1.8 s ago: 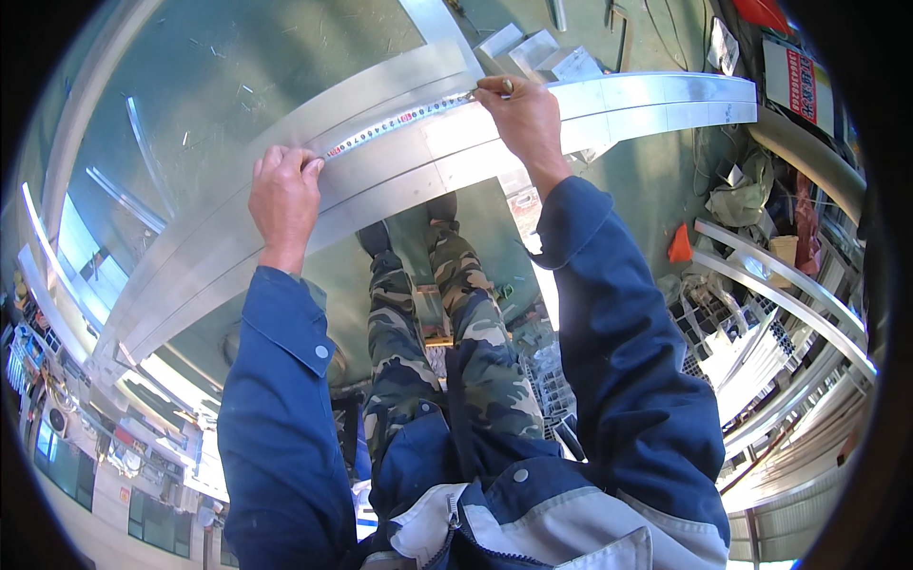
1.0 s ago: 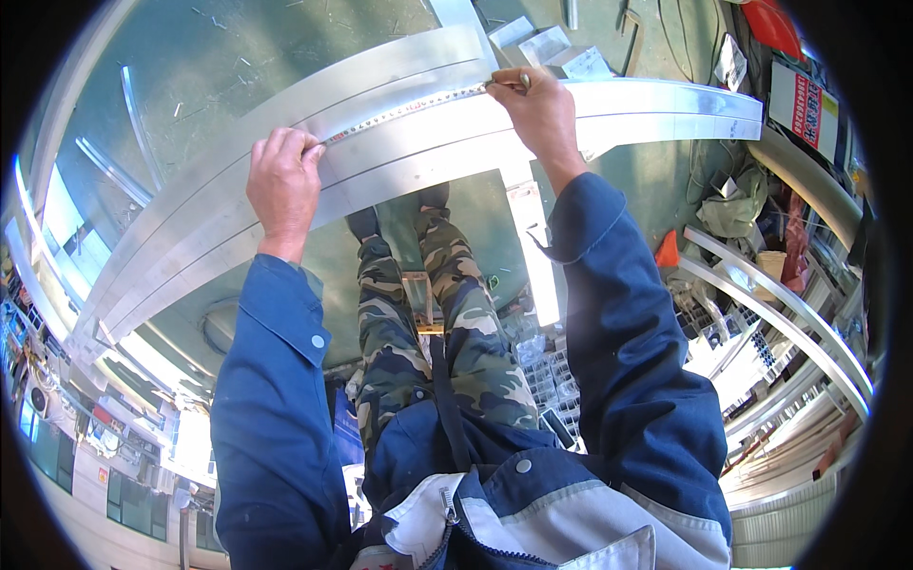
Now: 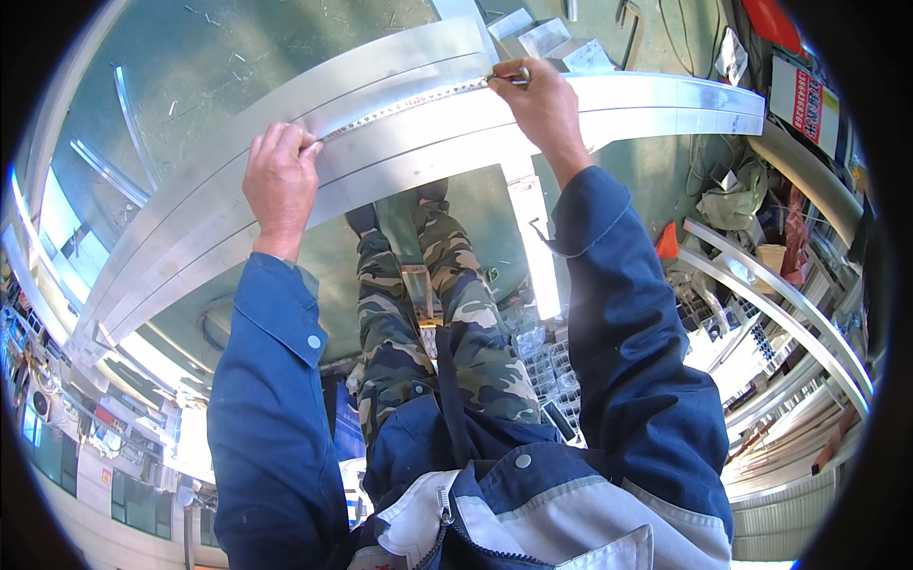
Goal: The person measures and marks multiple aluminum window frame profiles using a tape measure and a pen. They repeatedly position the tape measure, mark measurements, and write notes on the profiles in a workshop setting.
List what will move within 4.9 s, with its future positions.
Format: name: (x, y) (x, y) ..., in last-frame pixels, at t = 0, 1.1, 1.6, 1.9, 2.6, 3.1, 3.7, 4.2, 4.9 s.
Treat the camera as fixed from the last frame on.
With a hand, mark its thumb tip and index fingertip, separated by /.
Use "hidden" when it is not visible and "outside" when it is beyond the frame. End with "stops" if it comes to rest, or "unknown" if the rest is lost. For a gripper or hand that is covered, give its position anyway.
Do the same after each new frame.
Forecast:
red tape measure: (399, 107) (398, 107) (399, 106) (401, 107) (393, 135) (397, 265) (333, 373) (303, 389) (307, 383)
marking pen: (518, 76) (515, 76) (518, 76) (518, 76) (532, 85) (498, 197) (396, 332) (357, 366) (354, 376)
right hand: (490, 78)/(498, 70) (489, 79)/(498, 70) (490, 80)/(499, 71) (490, 80)/(498, 71) (505, 85)/(508, 76) (465, 208)/(466, 192) (370, 346)/(372, 326) (337, 380)/(339, 360) (339, 389)/(340, 372)

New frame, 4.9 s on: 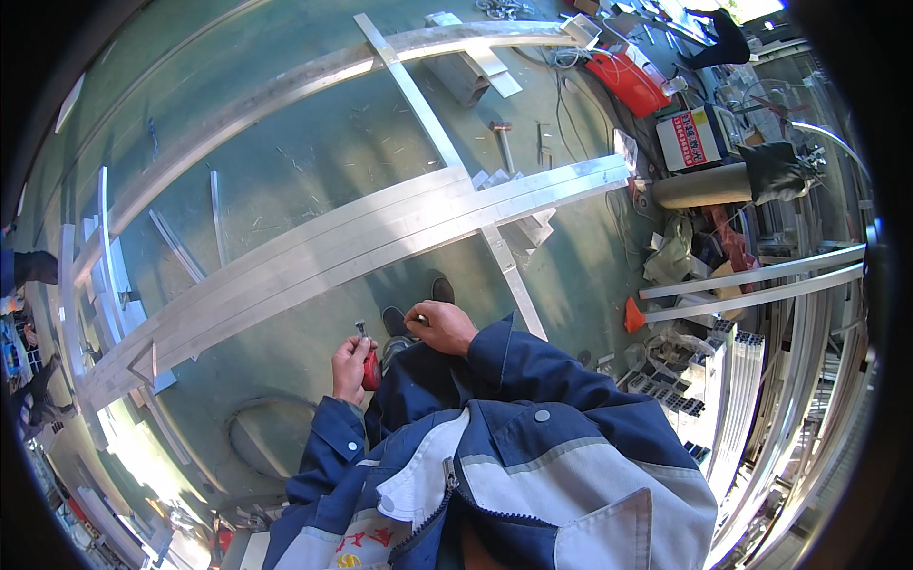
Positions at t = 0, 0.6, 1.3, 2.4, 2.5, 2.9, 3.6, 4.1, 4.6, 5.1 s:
red tape measure: (371, 370) (369, 379) (363, 346) (372, 336) (373, 337) (377, 341) (385, 343) (385, 347) (385, 350) (380, 362)
marking pen: (419, 318) (406, 325) (388, 335) (389, 337) (390, 338) (392, 340) (397, 342) (397, 345) (396, 347) (392, 338)
left hand: (364, 338)/(368, 339) (360, 350)/(364, 351) (352, 327)/(355, 319) (361, 320)/(367, 315) (363, 322)/(368, 316) (365, 324)/(371, 318) (371, 326)/(376, 321) (371, 330)/(375, 324) unknown
right hand: (410, 326)/(409, 321) (309, 547)/(290, 522) (378, 345)/(382, 316) (372, 357)/(377, 321) (373, 358)/(379, 325) (376, 359)/(378, 322) (382, 364)/(380, 319) (381, 365)/(390, 336) (383, 368)/(380, 325) (380, 355)/(383, 326)

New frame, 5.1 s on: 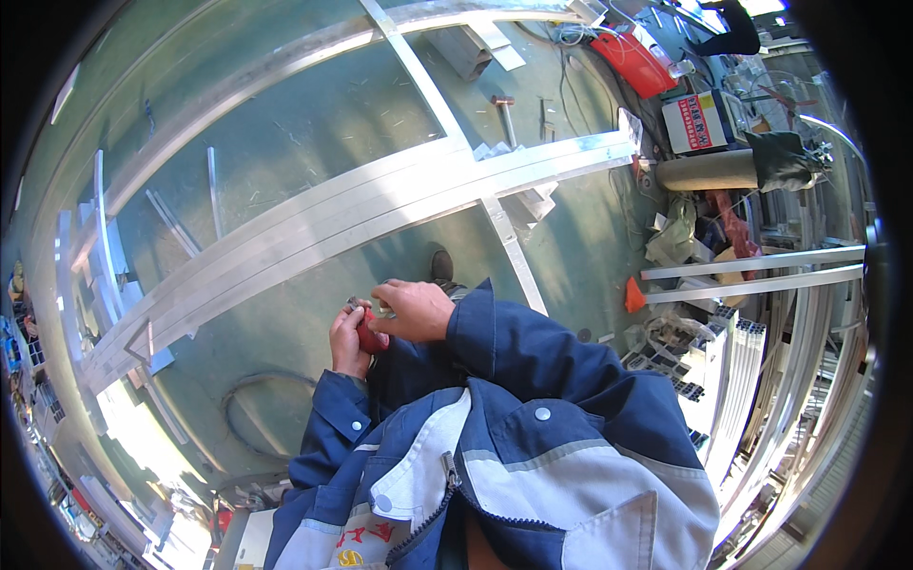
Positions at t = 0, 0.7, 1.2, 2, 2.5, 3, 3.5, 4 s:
red tape measure: (369, 332) (354, 310) (363, 271) (385, 212) (395, 206) (390, 214) stops
marking pen: (384, 308) (366, 308) (377, 268) (389, 230) (414, 230) (445, 244) (428, 219) hidden
left hand: (359, 309)/(364, 303) (339, 298)/(344, 292) (333, 302)/(339, 298) (376, 448)/(379, 449) (389, 434)/(391, 432) (414, 403)/(411, 392) (405, 352)/(399, 341) (393, 428)/(379, 416)
right hand: (372, 325)/(375, 296) (363, 333)/(360, 292) (369, 305)/(370, 294) (382, 239)/(390, 229) (408, 235)/(414, 228) (438, 255)/(443, 254) (424, 232)/(431, 233) (407, 241)/(415, 243)

